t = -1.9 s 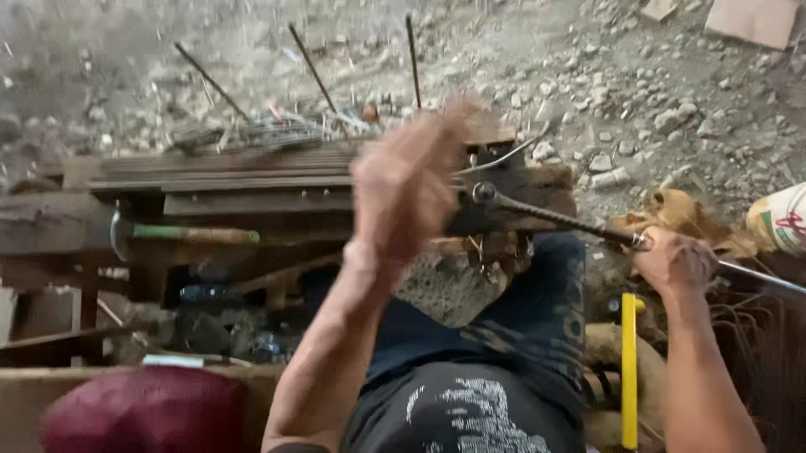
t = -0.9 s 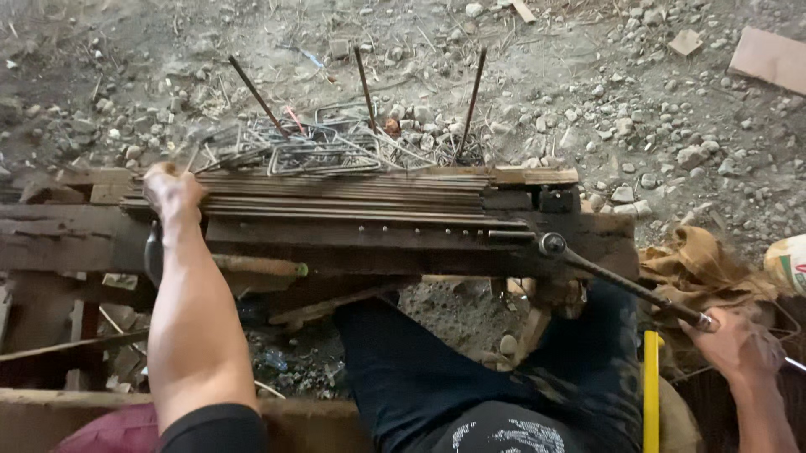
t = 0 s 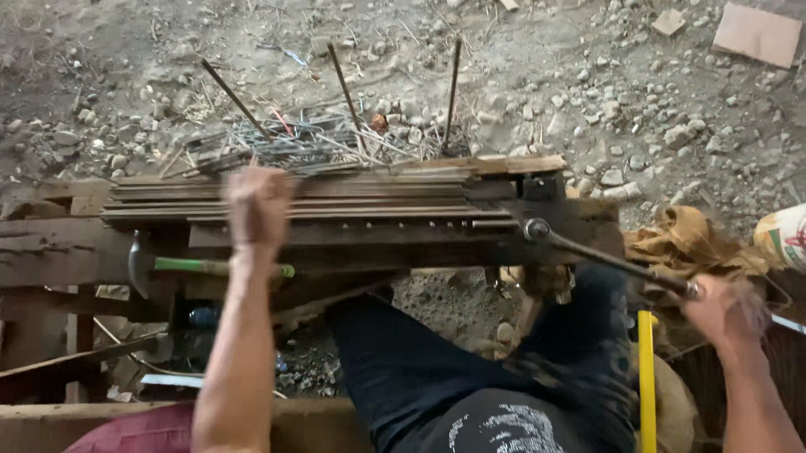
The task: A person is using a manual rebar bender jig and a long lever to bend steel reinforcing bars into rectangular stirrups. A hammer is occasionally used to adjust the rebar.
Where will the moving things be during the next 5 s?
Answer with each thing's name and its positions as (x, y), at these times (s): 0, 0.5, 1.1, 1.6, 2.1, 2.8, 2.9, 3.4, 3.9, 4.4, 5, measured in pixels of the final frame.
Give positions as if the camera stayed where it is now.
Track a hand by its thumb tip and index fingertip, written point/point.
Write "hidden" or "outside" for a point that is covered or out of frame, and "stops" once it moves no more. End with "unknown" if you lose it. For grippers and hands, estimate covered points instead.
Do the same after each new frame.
long metal bending lever: (678, 286) (674, 241) (655, 201) (520, 94) stops
claw hammer with green and wood handle: (199, 266) (199, 266) (199, 266) (199, 266) (199, 266) (188, 289) (198, 312) (681, 314) (647, 279) (671, 276) (658, 275)
thin steel rebar rod: hidden hidden (309, 210) (358, 252) (405, 339) (354, 380) (355, 371) (531, 267) (542, 261) (538, 268) (549, 262)
left hand: (282, 172)/(284, 194) (332, 199)/(333, 190) (328, 192)/(343, 185) (453, 277)/(464, 274) (420, 344)/(426, 339) (410, 378)/(420, 372) (416, 366)/(416, 361) (475, 313)/(479, 306) (484, 322)/(489, 318) (463, 354)/(474, 356) (493, 324)/(505, 325)
right hand: (667, 285)/(689, 290) (677, 251)/(691, 258) (675, 215)/(684, 178) (501, 279)/(498, 266) (437, 287)/(429, 269) (236, 295)/(241, 265) (267, 305)/(279, 304) (675, 367)/(660, 387) (625, 306)/(621, 320) (657, 305)/(633, 299) (641, 302)/(636, 327)

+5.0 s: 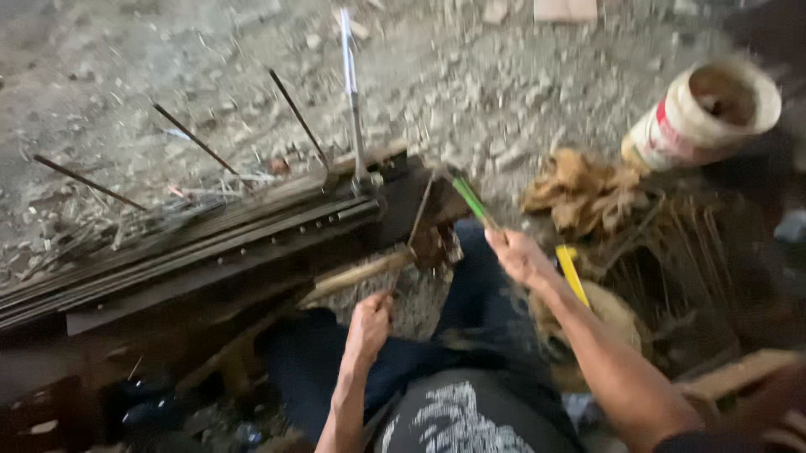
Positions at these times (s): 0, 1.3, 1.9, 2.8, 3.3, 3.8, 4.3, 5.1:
claw hammer with green and wood handle: (472, 201) (470, 208) (491, 222) (495, 230) (521, 177) (524, 172) (498, 177) (475, 174)
thin steel rebar rod: (416, 229) (431, 189) (436, 204) (426, 200) (424, 196) (421, 201) (406, 252) (392, 290)
left hand: (389, 301)/(402, 299) (405, 260)/(416, 268) (428, 279)/(433, 282) (424, 253)/(429, 257) (410, 269)/(416, 283) (394, 291)/(397, 305) (359, 399)/(358, 406) (343, 444)/(338, 446)
right hand: (487, 231)/(498, 254) (489, 247)/(495, 236) (503, 256)/(501, 279) (507, 263)/(511, 286) (523, 223)/(504, 256) (525, 221)/(516, 253) (519, 234)/(501, 246) (486, 209)/(480, 171)

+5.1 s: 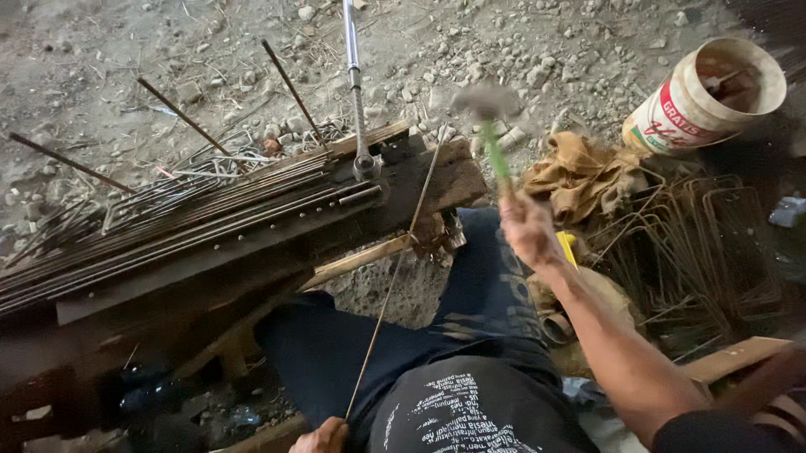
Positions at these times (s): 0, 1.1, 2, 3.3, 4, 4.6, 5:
claw hammer with green and wood handle: (496, 157) (471, 179) (468, 190) (47, 357) (72, 340) stops
thin steel rebar rod: (395, 274) (413, 226) (422, 195) (396, 250) (395, 255) (396, 238) (346, 237)
left hand: (347, 426)/(342, 428) (367, 354)/(362, 361) (395, 255)/(386, 260) (375, 332)/(377, 306) (310, 366)/(317, 364) (282, 353)/(290, 348) (210, 345)/(201, 337)
right hand: (506, 195)/(499, 153) (502, 215)/(500, 234) (502, 222)/(504, 243) (107, 340)/(65, 349) (486, 136)/(490, 125) (496, 141)/(501, 122) (487, 133)/(493, 128)

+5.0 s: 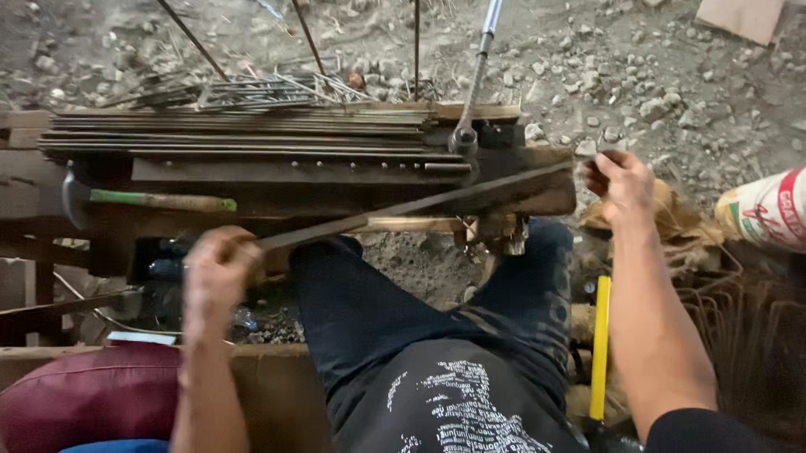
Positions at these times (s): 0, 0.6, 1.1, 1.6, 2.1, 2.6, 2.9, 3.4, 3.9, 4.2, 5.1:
long metal bending lever: (482, 55) (482, 55) (482, 55) (482, 55) (482, 55) (482, 55) (482, 55) (482, 55) (482, 55) (482, 55) (584, 93)
thin steel rebar rod: (416, 205) (339, 161) (322, 160) (291, 157) (303, 158) (308, 160) (308, 159) (305, 158) (310, 158) (304, 156) (314, 152)
left hand: (259, 255)/(254, 245) (205, 162)/(169, 145) (331, 164)/(325, 149) (333, 165)/(324, 153) (335, 165)/(328, 153) (339, 165)/(329, 153) (341, 165)/(331, 153) (339, 165)/(332, 153) (338, 164)/(331, 152) (340, 164)/(333, 152) (345, 162)/(339, 154)
right hand: (597, 155)/(605, 152) (517, 165)/(521, 164) (494, 161)/(498, 160) (480, 161)/(481, 160) (486, 162)/(488, 156) (481, 163)/(483, 159) (496, 159)/(492, 155) (479, 164)/(481, 160) (480, 165)/(483, 160) (492, 133)/(492, 130) (601, 92)/(614, 92)

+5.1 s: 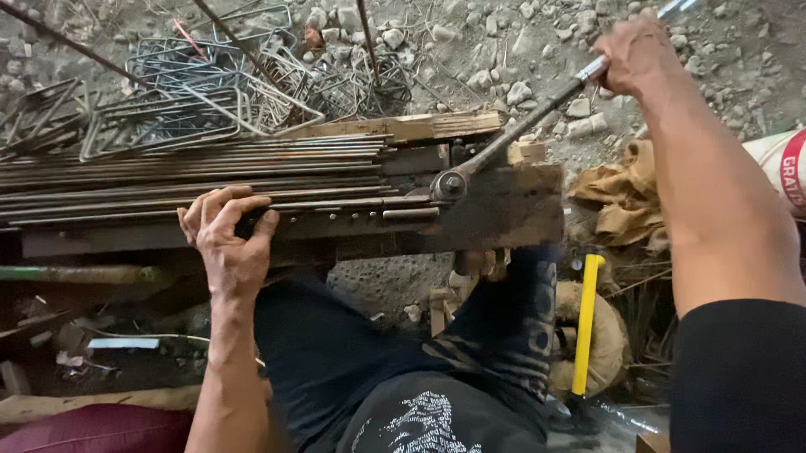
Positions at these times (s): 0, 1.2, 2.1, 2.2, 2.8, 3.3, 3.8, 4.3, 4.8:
long metal bending lever: (577, 83) (626, 253) (426, 58) stops
thin steel rebar rod: (233, 209) (217, 209) (214, 211) (215, 209) (224, 218) (236, 220) (215, 238) (464, 164) (482, 217)
left hand: (277, 213)/(268, 204) (275, 209)/(264, 196) (277, 207)/(265, 196) (277, 210)/(264, 196) (271, 213)/(264, 217) (272, 221)/(274, 214) (254, 209)/(268, 195) (454, 214)/(471, 194) (420, 271)/(429, 249)
right hand: (597, 73)/(613, 75) (651, 269)/(660, 266) (613, 364)/(663, 326) (588, 348)/(623, 320) (521, 314)/(526, 293) (474, 277)/(477, 251) (460, 181)/(468, 161) (395, 301)/(385, 261) (538, 187)/(541, 194)

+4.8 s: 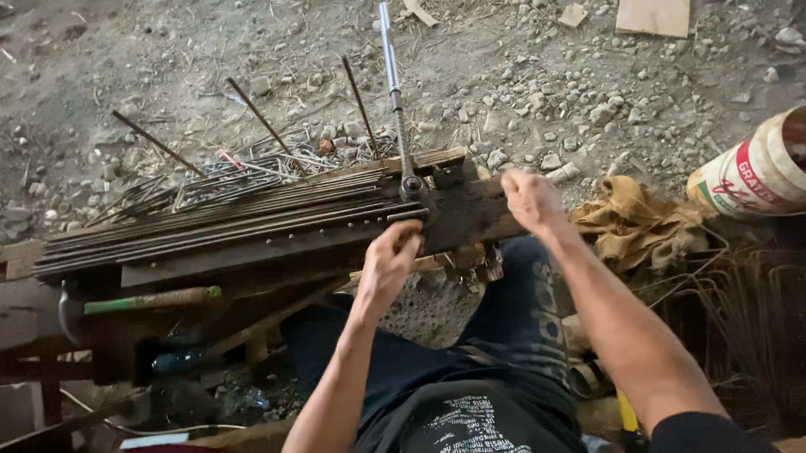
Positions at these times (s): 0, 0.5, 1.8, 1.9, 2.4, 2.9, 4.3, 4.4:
long metal bending lever: (395, 101) (395, 101) (395, 101) (395, 101) (395, 101) (398, 117) (530, 128) (536, 133)
thin steel rebar rod: (460, 208) (434, 228) (442, 204) (444, 201) (435, 205) stops
left hand: (416, 238)/(422, 226) (352, 268)/(353, 253) (320, 253)/(321, 236) (324, 255)/(319, 236) (326, 252)/(318, 234) (322, 253)/(317, 236) stops
right hand: (500, 188)/(506, 194) (512, 183)/(514, 188) (493, 196)/(496, 192) (496, 195)/(499, 191) (445, 167)/(446, 162) (402, 142)/(403, 142) (554, 134)/(539, 119) (556, 139)/(546, 124)

